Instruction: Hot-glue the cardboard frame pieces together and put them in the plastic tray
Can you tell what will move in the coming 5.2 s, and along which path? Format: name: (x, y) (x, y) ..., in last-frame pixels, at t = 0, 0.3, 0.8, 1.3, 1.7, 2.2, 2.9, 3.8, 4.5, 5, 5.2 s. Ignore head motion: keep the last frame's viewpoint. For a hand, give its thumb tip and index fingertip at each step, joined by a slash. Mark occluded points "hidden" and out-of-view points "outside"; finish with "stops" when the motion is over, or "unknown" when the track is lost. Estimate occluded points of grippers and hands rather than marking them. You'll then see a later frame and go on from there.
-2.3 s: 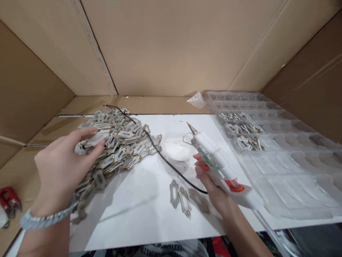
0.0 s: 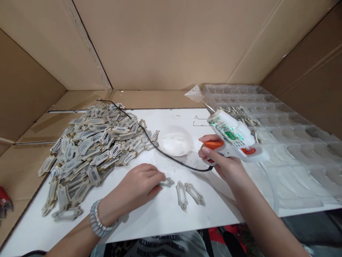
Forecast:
white hot glue gun: (232, 134) (230, 138) (201, 178) (183, 189) (180, 186) (180, 184) (180, 184) (181, 183) (198, 160) (205, 162) (209, 161)
gray ornate frame piece: (164, 183) (162, 179) (140, 157) (139, 156) (138, 156) (138, 157) (139, 157) (138, 156) (155, 170) (175, 178) (177, 177)
left hand: (160, 182)/(165, 181) (158, 181)/(164, 181) (134, 165)/(138, 163) (135, 164)/(138, 163) (136, 166)/(138, 165) (137, 166)/(138, 165) (138, 166)/(139, 164) (136, 164)/(138, 163) (154, 175)/(154, 167) (174, 188)/(162, 169) (175, 188)/(164, 166)
right hand: (201, 147)/(200, 141) (201, 149)/(199, 145) (185, 167)/(180, 169) (178, 172)/(175, 178) (178, 174)/(177, 182) (178, 176)/(179, 183) (178, 178)/(182, 184) (180, 180)/(182, 185) (177, 169)/(180, 165) (180, 183)/(174, 171) (180, 183)/(176, 170)

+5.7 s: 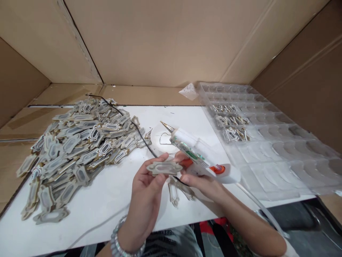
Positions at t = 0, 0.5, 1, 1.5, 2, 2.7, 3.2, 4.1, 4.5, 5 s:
white hot glue gun: (199, 154) (192, 182) (183, 184) (183, 184) (183, 183) (184, 182) (184, 180) (189, 168) (189, 166) (191, 165)
gray ornate frame piece: (165, 168) (135, 163) (139, 164) (139, 165) (139, 165) (139, 165) (138, 164) (56, 170) (56, 167) (61, 167)
left hand: (163, 172)/(161, 160) (130, 158)/(140, 151) (137, 159)/(142, 154) (137, 159)/(142, 155) (137, 161)/(142, 157) (137, 159)/(141, 158) (137, 158)/(143, 161) (82, 169)/(60, 156) (76, 162)/(55, 151) (82, 168)/(61, 154)
right hand: (172, 172)/(169, 164) (177, 179)/(178, 181) (176, 171)/(175, 178) (179, 171)/(175, 181) (178, 172)/(178, 182) (176, 173)/(178, 182) (174, 175)/(176, 182) (185, 166)/(186, 174) (182, 165)/(186, 172) (184, 162)/(186, 171)

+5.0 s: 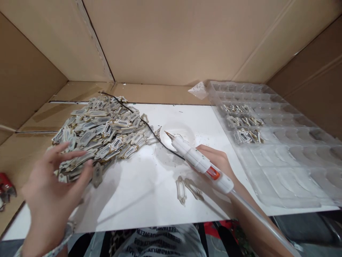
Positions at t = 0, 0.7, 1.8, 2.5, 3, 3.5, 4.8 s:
white hot glue gun: (201, 163) (202, 161) (200, 171) (188, 177) (186, 177) (186, 176) (215, 158)
gray ornate frame piece: (181, 189) (181, 193) (147, 145) (146, 143) (146, 144) (146, 144) (189, 175)
left hand: (96, 159)/(78, 145) (168, 192)/(184, 175) (137, 155)/(143, 154) (141, 153)/(146, 152) (143, 154)/(147, 153) (143, 153)/(146, 153) (181, 181)/(169, 159)
right hand: (194, 160)/(195, 169) (193, 160)/(197, 168) (189, 169)/(197, 177) (185, 169)/(188, 176) (185, 169)/(192, 178) (183, 172)/(193, 178) (189, 178)/(184, 165)

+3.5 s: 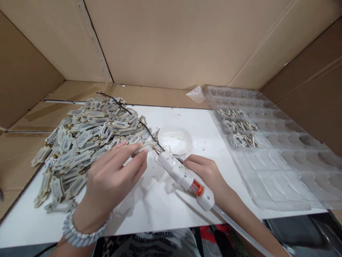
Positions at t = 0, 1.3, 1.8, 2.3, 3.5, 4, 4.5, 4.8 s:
white hot glue gun: (184, 179) (213, 162) (214, 172) (214, 171) (187, 190) (188, 190) (189, 189) (190, 187)
gray ornate frame piece: (145, 147) (186, 178) (187, 194) (142, 168) (138, 173) (137, 173) (136, 175) (135, 176)
left hand: (141, 156)/(145, 156) (179, 184)/(168, 162) (179, 183)/(192, 182) (144, 173)/(135, 162) (140, 175)/(129, 176) (139, 176)/(128, 177) unknown
right hand: (181, 175)/(191, 182) (188, 182)/(182, 168) (187, 192)/(179, 172) (188, 177)/(189, 177) (181, 182)/(184, 190) (180, 183)/(184, 192) (180, 183)/(186, 193) (181, 184)/(191, 192)

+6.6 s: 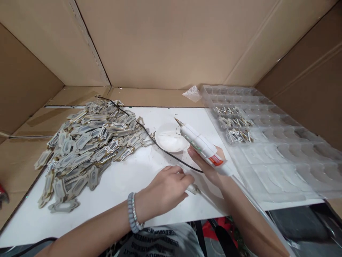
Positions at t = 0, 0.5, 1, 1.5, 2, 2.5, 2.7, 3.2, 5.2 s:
white hot glue gun: (205, 148) (200, 159) (184, 174) (183, 174) (181, 174) (180, 172) (180, 172) (180, 172) hidden
gray ornate frame piece: (191, 186) (151, 143) (141, 139) (141, 140) (140, 141) (139, 141) (140, 141) (140, 141) (170, 177)
left hand: (186, 192)/(189, 187) (145, 148)/(151, 148) (137, 147)/(142, 148) (137, 148)/(141, 147) (138, 150)/(142, 148) (139, 151)/(142, 150) (139, 152)/(142, 149) (138, 151)/(142, 150) (170, 168)/(178, 174)
right hand: (186, 150)/(196, 159) (184, 157)/(191, 166) (176, 170)/(177, 172) (177, 167)/(176, 171) (178, 168)/(176, 173) (178, 168)/(180, 175) stops

